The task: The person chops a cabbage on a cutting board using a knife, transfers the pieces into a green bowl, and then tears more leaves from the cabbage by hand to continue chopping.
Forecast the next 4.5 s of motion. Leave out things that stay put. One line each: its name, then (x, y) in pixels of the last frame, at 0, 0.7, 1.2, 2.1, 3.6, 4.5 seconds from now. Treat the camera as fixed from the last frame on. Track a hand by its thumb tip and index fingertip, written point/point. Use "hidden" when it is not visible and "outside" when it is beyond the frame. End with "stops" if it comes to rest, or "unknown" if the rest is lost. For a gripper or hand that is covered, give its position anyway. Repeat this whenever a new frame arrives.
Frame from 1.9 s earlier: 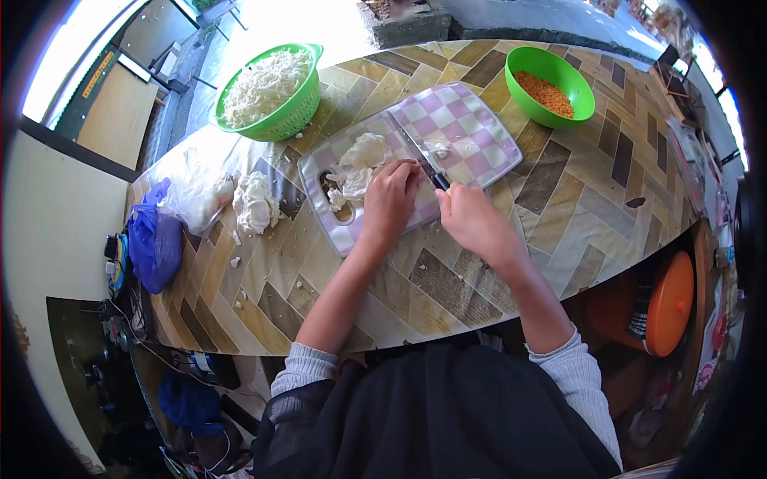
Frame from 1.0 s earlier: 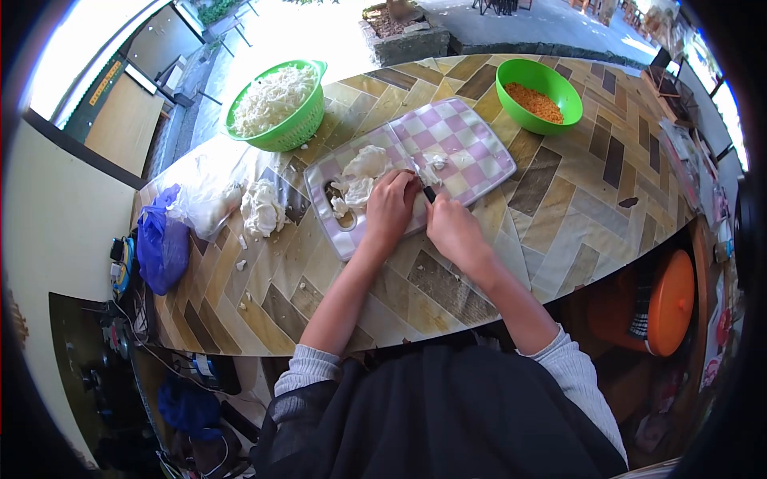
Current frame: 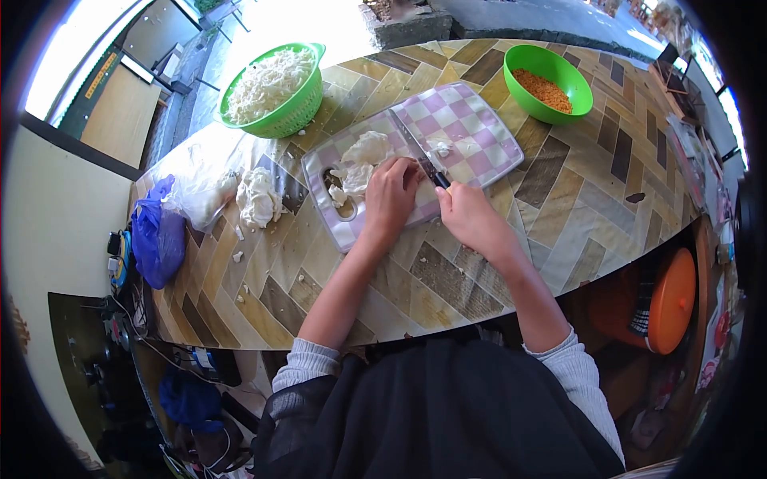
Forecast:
kitchen knife with wooden handle: (425, 162) (420, 170) (443, 163) (441, 174) (410, 164) (434, 171)
ragged white cabbage chunk: (352, 180) (352, 180) (352, 180) (352, 180) (309, 178) (291, 184)
left hand: (420, 172)/(413, 167) (418, 174)/(412, 168) (421, 171)/(416, 164) (449, 168)/(441, 156) (311, 190)/(306, 163) (340, 177)/(335, 168)
right hand: (438, 188)/(449, 201) (428, 195)/(441, 203) (456, 188)/(468, 202) (470, 199)/(469, 188) (432, 200)/(434, 183) (452, 210)/(454, 190)

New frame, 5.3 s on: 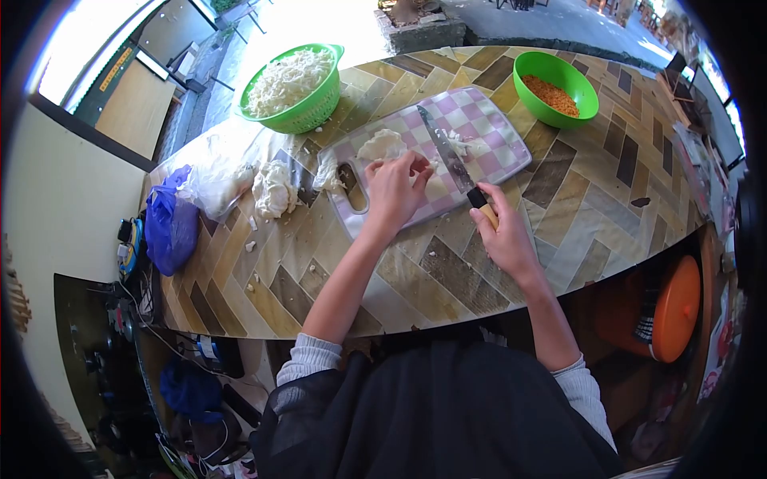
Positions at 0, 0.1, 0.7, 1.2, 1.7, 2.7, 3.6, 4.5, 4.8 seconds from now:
kitchen knife with wooden handle: (459, 171) (464, 170) (447, 180) (443, 174) (434, 165) (434, 170) (456, 158) (382, 132) (394, 131)
left hand: (428, 173)/(423, 167) (433, 174)/(428, 169) (433, 185)/(432, 175) (433, 193)/(432, 175) (432, 197)/(431, 178) (429, 194)/(430, 183) (424, 171)/(422, 147) (379, 184)/(373, 178) (361, 173)/(357, 171)
right hand: (474, 212)/(479, 189) (477, 212)/(482, 188) (466, 220)/(463, 187) (461, 215)/(459, 182) (451, 209)/(449, 171) (452, 212)/(451, 180) (472, 198)/(473, 160) (404, 166)/(408, 149) (416, 165)/(419, 148)

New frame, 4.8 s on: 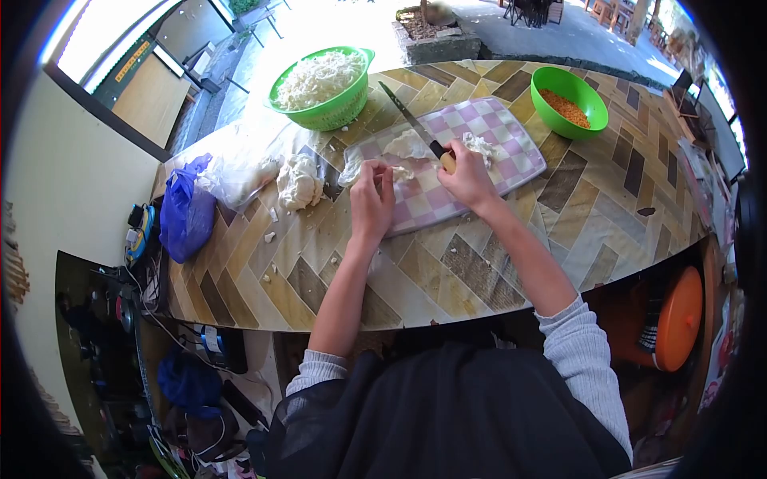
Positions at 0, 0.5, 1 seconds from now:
kitchen knife with wooden handle: (422, 132) (459, 129) (470, 144)
torn white cabbage leaf piece: (401, 174) (418, 192) (423, 190)
left hand: (391, 168)/(385, 167) (405, 175)/(401, 162) (410, 186)/(405, 180)
right hand: (441, 165)/(445, 150) (470, 164)/(478, 153) (482, 181)/(490, 168)

